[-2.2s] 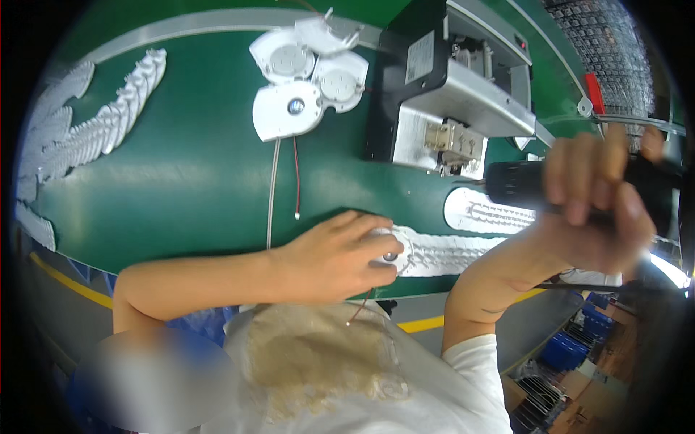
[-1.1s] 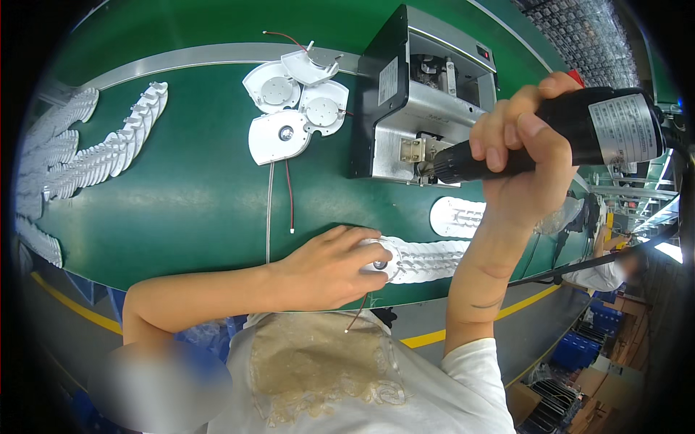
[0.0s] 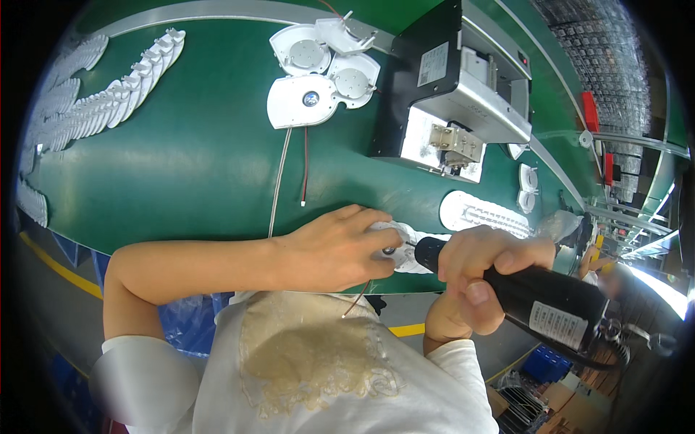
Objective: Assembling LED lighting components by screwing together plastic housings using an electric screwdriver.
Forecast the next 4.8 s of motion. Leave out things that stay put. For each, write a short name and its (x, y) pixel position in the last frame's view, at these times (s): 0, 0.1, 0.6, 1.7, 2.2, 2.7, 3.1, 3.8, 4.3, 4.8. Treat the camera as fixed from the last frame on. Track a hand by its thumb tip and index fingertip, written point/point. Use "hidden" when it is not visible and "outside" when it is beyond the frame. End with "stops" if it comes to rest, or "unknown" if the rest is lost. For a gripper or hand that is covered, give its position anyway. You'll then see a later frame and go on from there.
black electric screwdriver: (516, 288) (524, 277) (582, 183) (493, 330) (542, 316) (526, 313) (529, 311) (537, 314) (539, 323) (540, 317)
white plastic LED housing: (386, 246) (387, 247) (389, 245) (389, 247) (349, 242) outside outside outside outside hidden
white plastic LED housing: (342, 35) (342, 35) (342, 35) (342, 35) (342, 35) (358, 35) outside (240, 228) (388, 247) (389, 243)
left hand: (368, 271)/(379, 264) (368, 272)/(381, 264) (369, 270)/(387, 263) (371, 274)/(386, 266) (340, 257)/(359, 231) (351, 44)/(360, 19) outside (225, 253)/(237, 234) (364, 270)/(391, 262) (362, 271)/(393, 263)
right hand: (466, 285)/(512, 256) (482, 277)/(521, 242) (587, 164)/(611, 122) (457, 329)/(498, 314) (528, 333)/(563, 304) (495, 319)/(526, 292) (497, 319)/(528, 291) (503, 322)/(536, 295) (500, 329)/(536, 303) (502, 327)/(542, 302)

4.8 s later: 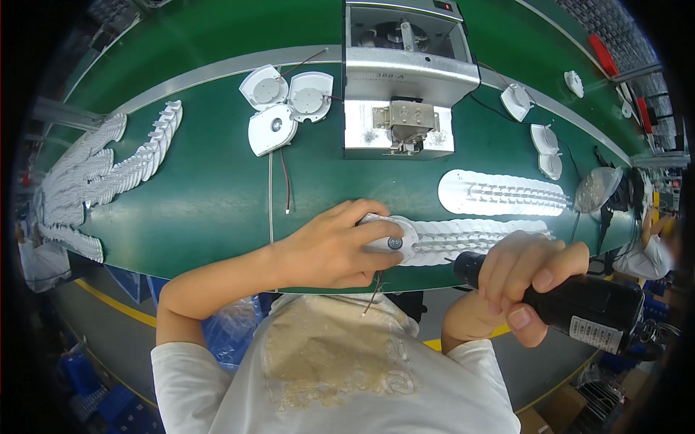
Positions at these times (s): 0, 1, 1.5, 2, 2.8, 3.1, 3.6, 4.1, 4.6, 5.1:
black electric screwdriver: (548, 298) (523, 89) (507, 256) (479, 268) (505, 70) (506, 263) (469, 314) (518, 313) (529, 292) (556, 280)
white plastic LED housing: (391, 240) (394, 246) (395, 246) (395, 244) (399, 245) (400, 244) (399, 247) (391, 249) (270, 23) (270, 23)
white plastic LED housing: (273, 129) (273, 129) (273, 129) (273, 129) (273, 129) (273, 129) (273, 129) (273, 129) (273, 129) (341, 225)
left hand: (366, 271)/(394, 258) (373, 267)/(386, 263) (375, 267)/(391, 261) (377, 266)/(394, 261) (379, 266)/(394, 261) (380, 266)/(398, 261) (375, 274)/(398, 263) (364, 281)/(385, 263) (271, 107)/(265, 79) (328, 245)/(344, 226)
right hand: (499, 317)/(545, 276) (469, 60)/(496, 10) (487, 258)/(538, 196) (430, 261)/(473, 217) (480, 57)/(490, 5) (496, 263)/(544, 194) (438, 308)/(483, 282) (492, 336)/(548, 280) (495, 303)/(536, 258) (522, 291)/(565, 243)

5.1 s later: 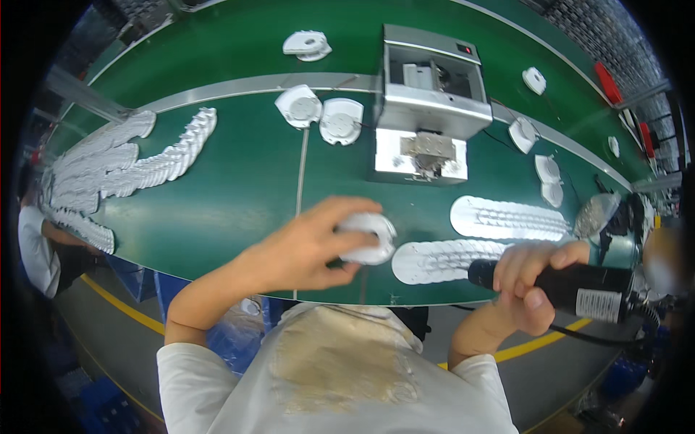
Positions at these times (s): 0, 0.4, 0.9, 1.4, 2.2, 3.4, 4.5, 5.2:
black electric screwdriver: (554, 286) (557, 289) (557, 295) (560, 206) (526, 218) (539, 130) (475, 314) (535, 302)
white plastic LED housing: (366, 239) (411, 265) (412, 262) (397, 260) (396, 260) (396, 258) (395, 260) (298, 107)
left hand: (351, 257)/(369, 239) (393, 292)/(415, 282) (395, 291)/(419, 278) (394, 282)/(399, 278) (386, 281)/(398, 276) (390, 281)/(399, 276) (389, 289)/(403, 279) (311, 132)/(306, 96)
right hand: (525, 296)/(561, 255) (526, 302)/(564, 259) (525, 306)/(566, 268) (571, 204)/(593, 134) (509, 214)/(544, 154) (527, 111)/(540, 59) (438, 314)/(472, 290) (502, 314)/(540, 267)

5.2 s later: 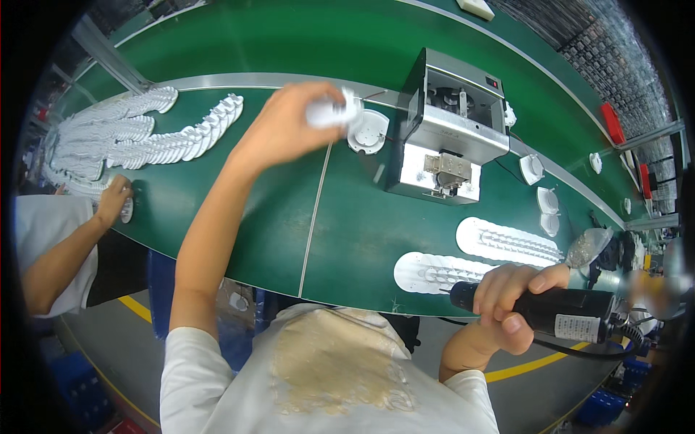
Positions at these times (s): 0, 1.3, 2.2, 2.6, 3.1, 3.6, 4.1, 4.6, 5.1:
black electric screwdriver: (534, 308) (544, 315) (546, 311) (551, 259) (549, 160) (529, 253) (504, 266) (513, 235) (528, 138)
white plastic LED housing: (332, 111) (400, 58) hidden hidden hidden hidden hidden hidden hidden
white plastic LED housing: hidden (360, 244) (412, 273) stops
left hand: (334, 137)/(333, 102) (346, 265)/(363, 243) (391, 304)/(417, 287) (398, 289)/(411, 285) stops
right hand: (505, 319)/(539, 278) (505, 326)/(542, 293) (509, 326)/(550, 292) (548, 278)/(583, 210) (527, 137)/(542, 90) (522, 253)/(559, 205) (479, 262)/(511, 225) (500, 239)/(529, 195) (506, 122)/(515, 82)

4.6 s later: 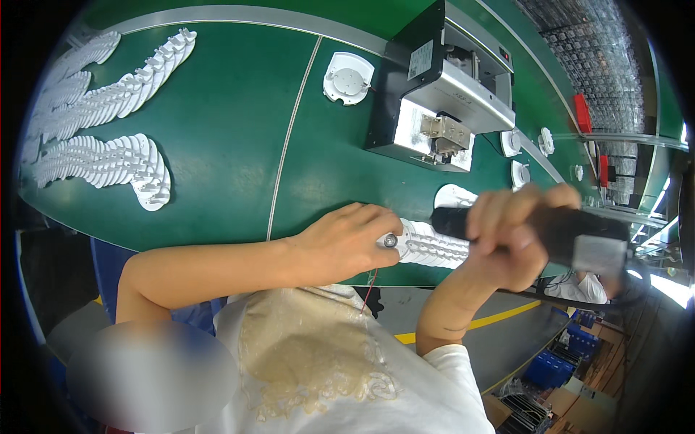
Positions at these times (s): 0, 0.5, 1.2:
black electric screwdriver: (534, 231) (557, 133) (505, 294)
right hand: (520, 232)/(555, 193) (542, 110)/(556, 73) (475, 293)/(518, 265)

